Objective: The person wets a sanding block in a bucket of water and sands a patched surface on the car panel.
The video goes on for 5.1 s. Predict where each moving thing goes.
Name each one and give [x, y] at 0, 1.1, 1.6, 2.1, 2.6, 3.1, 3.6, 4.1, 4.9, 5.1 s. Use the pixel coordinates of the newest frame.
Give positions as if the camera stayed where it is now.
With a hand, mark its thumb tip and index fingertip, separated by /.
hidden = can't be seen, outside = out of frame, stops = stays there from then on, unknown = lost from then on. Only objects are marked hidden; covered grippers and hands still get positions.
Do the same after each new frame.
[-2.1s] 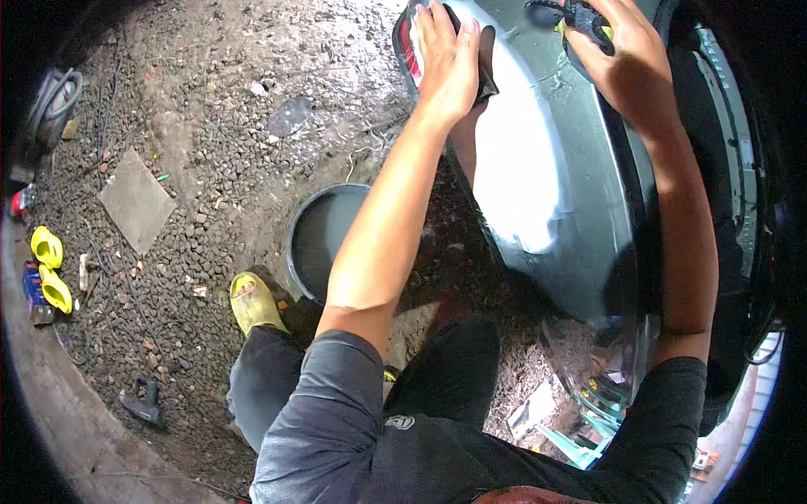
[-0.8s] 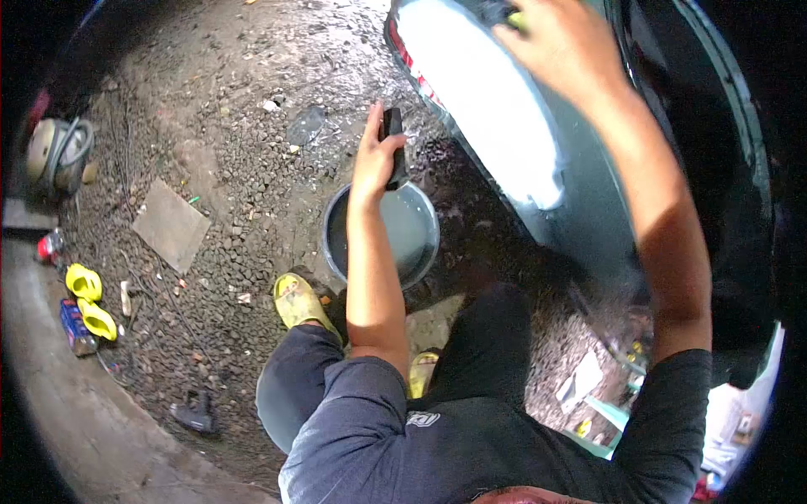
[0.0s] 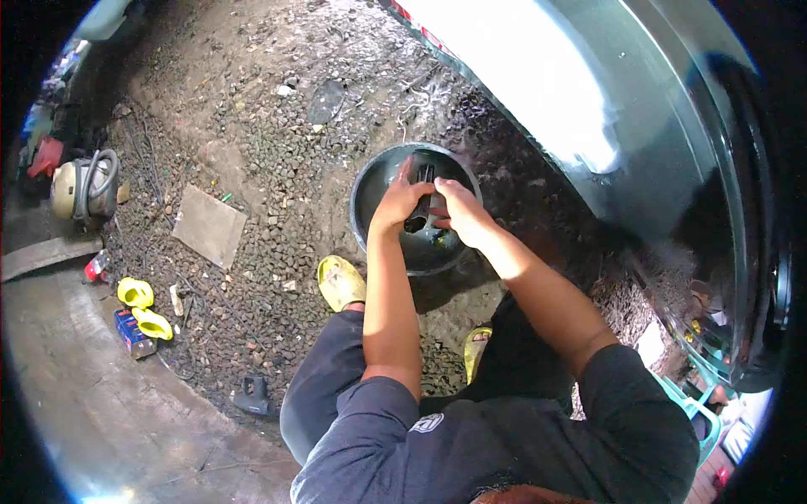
sanding block wrapped in black sandpaper: [421, 202] [442, 221] [415, 211] [440, 209] [419, 194] [420, 194] [140, 472] [39, 221] [179, 115] [280, 165]
left hand: [434, 185]/[409, 158] outside [494, 19]/outside [631, 147]/[563, 96] [546, 78]/[494, 51] [541, 149]/[499, 113] unknown
right hand: [436, 180]/[429, 186] [437, 239]/[445, 205] [420, 229]/[420, 202] [443, 231]/[451, 197] [418, 209]/[432, 179] [430, 172]/[420, 169] unknown

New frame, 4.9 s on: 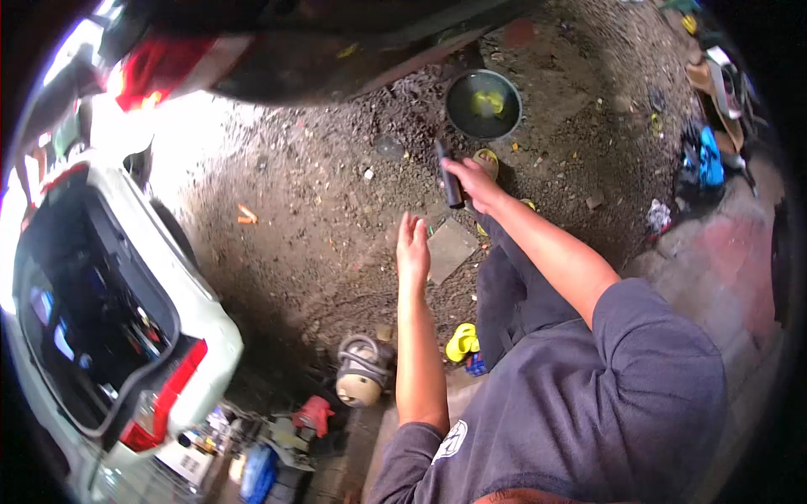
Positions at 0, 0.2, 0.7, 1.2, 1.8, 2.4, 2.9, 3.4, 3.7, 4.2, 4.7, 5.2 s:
sanding block wrapped in black sandpaper: [449, 176] [482, 142] [507, 109] [512, 102] [504, 111] [450, 69] [449, 51] [435, 61] [466, 43] [418, 70] [461, 48] [466, 42]
yellow cloth: [487, 102] [487, 102] [487, 102] [482, 95] [473, 82] [452, 43] [449, 28] [453, 29] [450, 31] [450, 16] stops
left hand: [420, 221]/[405, 213] [448, 181]/[431, 173] [487, 124]/[482, 99] [489, 109]/[502, 97] [473, 78]/[487, 78] [439, 50]/[453, 47] [441, 38]/[459, 38] [445, 41]/[461, 43] [446, 49]/[456, 44] [444, 43]/[454, 42] stops
right hand: [442, 163]/[445, 170] [491, 123]/[480, 133] [526, 110]/[511, 102] [528, 109]/[519, 98] [519, 118]/[513, 108] [463, 67]/[471, 65] [448, 51]/[463, 47] [434, 61]/[453, 56] [468, 44]/[482, 41] [417, 70]/[437, 63] [450, 51]/[465, 47] [468, 43]/[477, 40]

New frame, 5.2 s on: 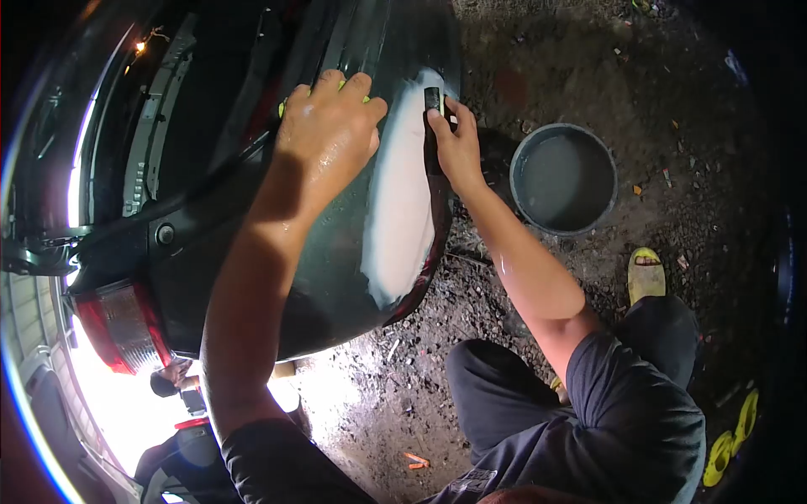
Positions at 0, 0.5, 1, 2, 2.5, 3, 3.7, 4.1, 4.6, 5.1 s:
sanding block wrapped in black sandpaper: [435, 116] [437, 103] [437, 102] [437, 100] [413, 191] [411, 189] [428, 133] [425, 158] stops
yellow cloth: [335, 96] [311, 92] [310, 88] [371, 100] [372, 111] [371, 114] [377, 123] [376, 122] [389, 110] [384, 131]
left hand: [364, 127]/[370, 110] [367, 122]/[366, 115] [386, 120]/[389, 111] [376, 156]/[378, 103] [369, 133]/[374, 104] [369, 137]/[374, 104] [362, 140]/[357, 108] [357, 145]/[356, 108] [370, 118]/[370, 93] [352, 145]/[355, 127]

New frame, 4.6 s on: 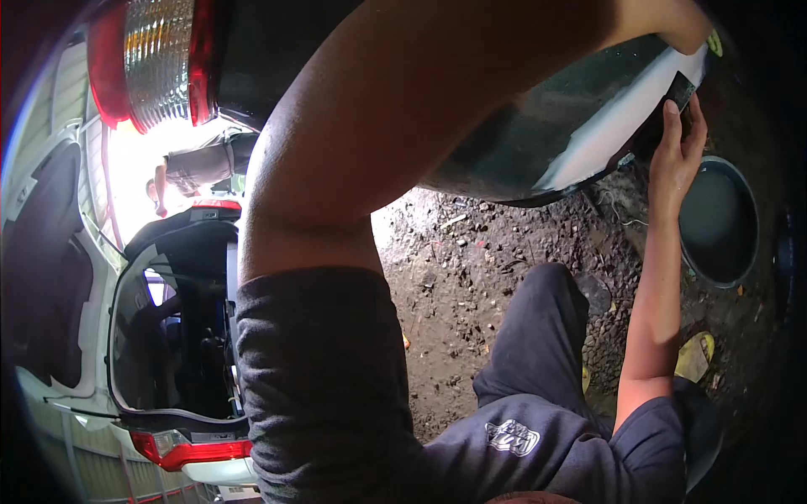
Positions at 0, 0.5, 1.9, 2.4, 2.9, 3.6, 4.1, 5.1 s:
sanding block wrapped in black sandpaper: [680, 94] [678, 94] [653, 135] [658, 123] [676, 102] [693, 90] [671, 110] [657, 115]
right hand: [671, 100]/[687, 96] [669, 102]/[687, 97] [642, 135]/[676, 122] [659, 114]/[685, 111] [669, 101]/[693, 95] [688, 87]/[704, 88] [670, 102]/[694, 102] [648, 112]/[682, 105]

